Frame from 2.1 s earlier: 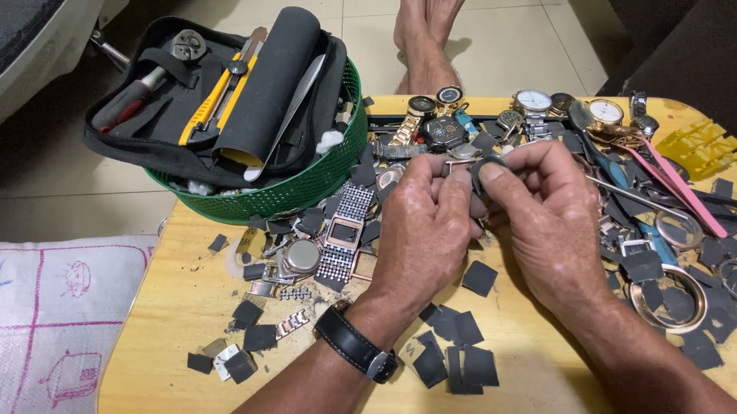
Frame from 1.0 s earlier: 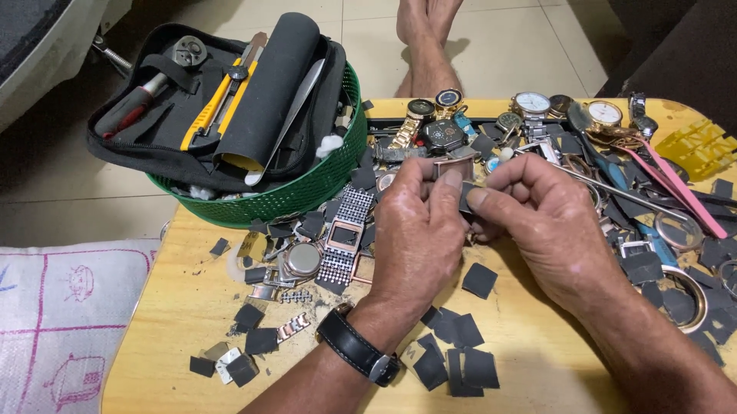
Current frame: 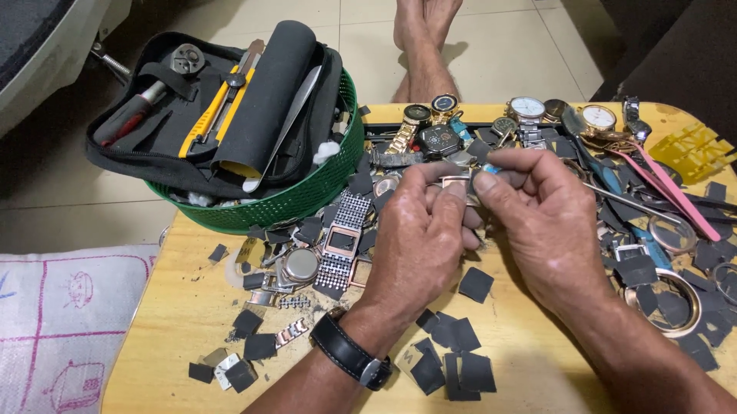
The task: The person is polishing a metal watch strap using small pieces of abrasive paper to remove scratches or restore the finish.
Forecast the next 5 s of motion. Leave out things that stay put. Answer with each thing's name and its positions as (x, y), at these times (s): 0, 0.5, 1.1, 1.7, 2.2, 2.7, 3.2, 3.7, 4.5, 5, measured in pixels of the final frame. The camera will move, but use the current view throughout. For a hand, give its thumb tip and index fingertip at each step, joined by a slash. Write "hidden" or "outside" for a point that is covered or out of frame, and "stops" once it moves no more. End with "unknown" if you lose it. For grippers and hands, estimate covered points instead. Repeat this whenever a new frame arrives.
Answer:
rose-gold rectangular watch case: (457, 186) (449, 185) (458, 182) (475, 186) (470, 180) (473, 184) (468, 185) stops
small dark piece of abrasive paper: (473, 184) (463, 198) (468, 186) (484, 184) (480, 181) (481, 193) (480, 188) (479, 182) (473, 192) (471, 195)
left hand: (459, 190)/(462, 173) (446, 188)/(451, 179) (454, 188)/(458, 188) (470, 204)/(479, 198) (467, 196)/(471, 191) (464, 204)/(468, 162) (452, 193)/(457, 175) (472, 193)/(466, 186) (458, 192)/(456, 189) (463, 199)/(459, 195)
right hand: (485, 188)/(490, 161) (475, 201)/(478, 188) (478, 186)/(480, 179) (491, 185)/(490, 169) (491, 182)/(492, 164) (485, 193)/(496, 161) (473, 205)/(481, 171) (493, 182)/(494, 166) (484, 189)/(483, 177) (478, 194)/(482, 174)

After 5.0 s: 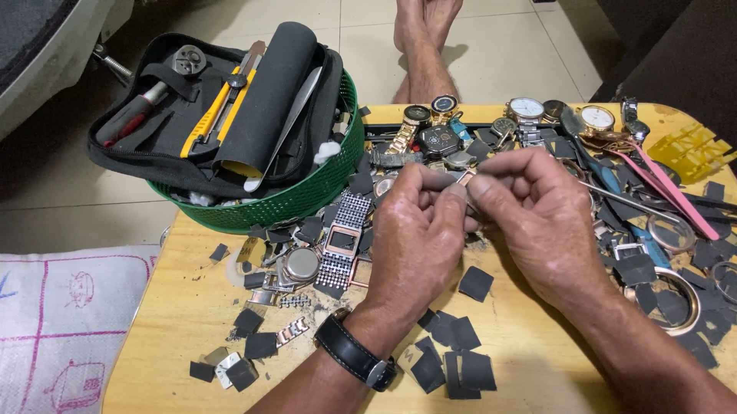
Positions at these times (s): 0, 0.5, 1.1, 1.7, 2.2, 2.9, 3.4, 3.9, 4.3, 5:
rose-gold rectangular watch case: (464, 184) (464, 190) (470, 191) (472, 192) (481, 184) (465, 181) (466, 190) (463, 184) (466, 186) (485, 193)
small dark piece of abrasive paper: (471, 193) (471, 205) (478, 186) (479, 190) (491, 175) (492, 179) (473, 187) (487, 181) (476, 185) (492, 178)
left hand: (463, 197)/(459, 193) (450, 194)/(456, 183) (465, 196)/(455, 160) (459, 197)/(454, 164) (482, 201)/(466, 167) (457, 189)/(457, 184) (457, 188)/(469, 191) (451, 187)/(449, 174) (463, 195)/(462, 186) (471, 193)/(472, 196)
right hand: (478, 193)/(482, 173) (475, 202)/(475, 178) (486, 186)/(484, 161) (486, 190)/(486, 164) (505, 174)/(508, 159) (504, 174)/(508, 157) (483, 190)/(476, 167) (497, 178)/(504, 162) (481, 184)/(482, 171) (501, 172)/(506, 158)

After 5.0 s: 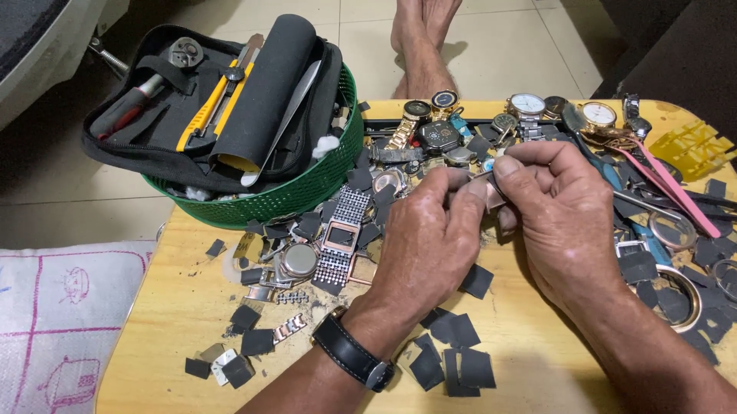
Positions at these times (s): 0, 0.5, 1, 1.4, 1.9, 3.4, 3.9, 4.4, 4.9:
rose-gold rectangular watch case: (489, 190) (465, 185) (490, 199) (470, 181) (479, 191) (484, 199) (481, 193) (465, 179) (467, 178)
small dark piece of abrasive paper: (496, 175) (479, 188) (490, 174) (482, 186) (487, 178) (491, 175) (496, 174) (480, 190) (481, 187)
left hand: (475, 190)/(476, 193) (452, 186)/(457, 170) (478, 201)/(479, 180) (462, 188)/(460, 171) (475, 196)/(471, 180) (477, 200)/(476, 189) (468, 197)/(473, 186) (459, 180)/(470, 176) (459, 189)/(463, 172)
right hand: (506, 169)/(511, 155) (490, 187)/(488, 156) (501, 171)/(506, 163) (488, 183)/(490, 161) (496, 172)/(500, 158) (498, 174)/(502, 157) (503, 172)/(507, 156) (491, 180)/(492, 175) (492, 181)/(493, 170)

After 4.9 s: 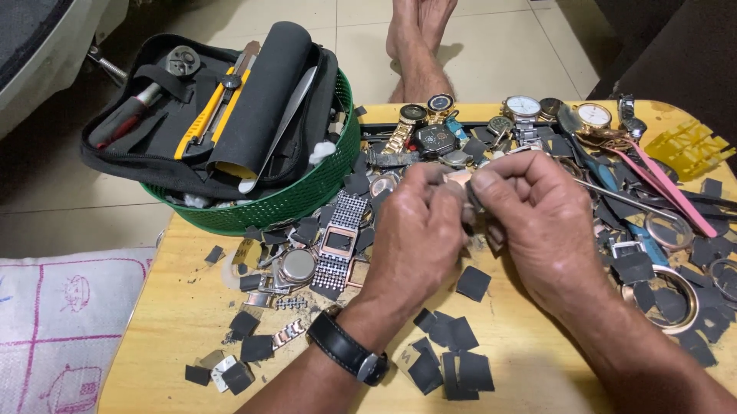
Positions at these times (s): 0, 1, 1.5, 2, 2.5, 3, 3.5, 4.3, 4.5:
rose-gold rectangular watch case: (458, 183) (460, 191) (452, 181) (463, 192) (473, 195) (458, 181) (458, 180) (461, 199) (464, 198)
left hand: (451, 194)/(454, 176) (451, 196)/(449, 179) (444, 188)/(447, 180) (458, 192)/(453, 183) (471, 198)/(467, 192) (456, 187)/(449, 175) (462, 186)/(456, 179) (449, 189)/(459, 183) (453, 189)/(461, 183)
right hand: (483, 185)/(483, 174) (485, 188)/(494, 164) (481, 191)/(485, 171) (487, 185)/(490, 166) (490, 176)/(493, 162) (484, 182)/(482, 163) (486, 186)/(488, 161) (474, 198)/(475, 173) (479, 187)/(481, 164)

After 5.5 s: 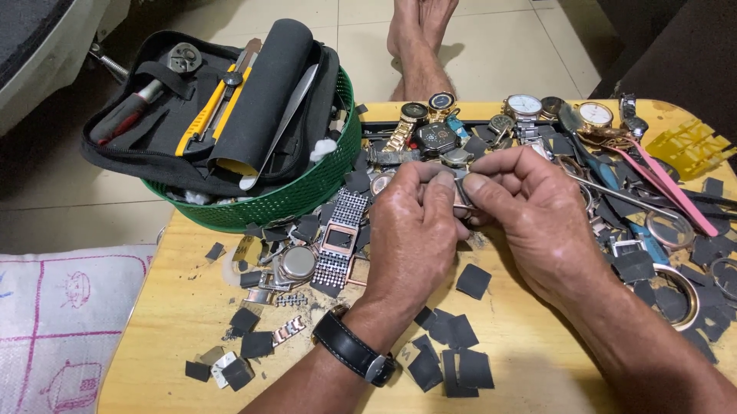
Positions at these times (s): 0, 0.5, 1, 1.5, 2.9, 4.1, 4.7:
black and teal toothbrush: (608, 176) (608, 176) (608, 176) (608, 176) (608, 176) (608, 176) (592, 160)
left hand: (450, 184)/(452, 177) (457, 187)/(460, 182) (444, 188)/(442, 163) (447, 193)/(444, 161) (448, 185)/(450, 177) (449, 196)/(457, 164) (460, 191)/(460, 176)
right hand: (474, 189)/(476, 172) (475, 185)/(474, 156) (473, 189)/(469, 172) (473, 183)/(471, 164) (482, 182)/(490, 168) (601, 153)/(614, 131) (592, 169)/(605, 155)

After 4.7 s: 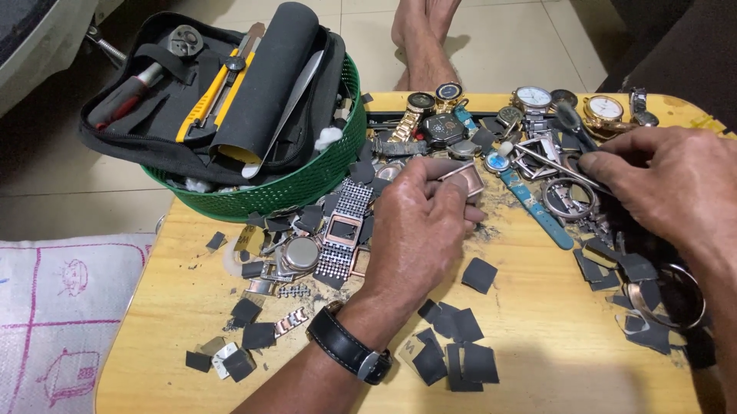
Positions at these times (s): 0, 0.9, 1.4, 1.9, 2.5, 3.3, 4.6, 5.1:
rose-gold rectangular watch case: (463, 182) (447, 170) (443, 174) (455, 174) (458, 167) (445, 167) (426, 169) (423, 172)
black and teal toothbrush: (599, 158) (511, 199) (521, 199) (529, 185) (516, 207) (540, 183) (498, 221) (519, 194)
long thin metal rod: (592, 184) (526, 164) stops
left hand: (464, 188)/(464, 173) (449, 197)/(442, 154) (442, 187)/(447, 155) (461, 185)/(460, 160) (458, 202)/(449, 148) (445, 183)/(443, 142) (411, 167)/(419, 143) (431, 172)/(426, 139)
right hand: (597, 167)/(611, 153) (502, 203)/(516, 208) (513, 208)/(525, 204) (526, 186)/(537, 183) (493, 218)/(501, 218) (524, 189)/(535, 179) (488, 226)/(494, 230) (513, 196)/(526, 187)

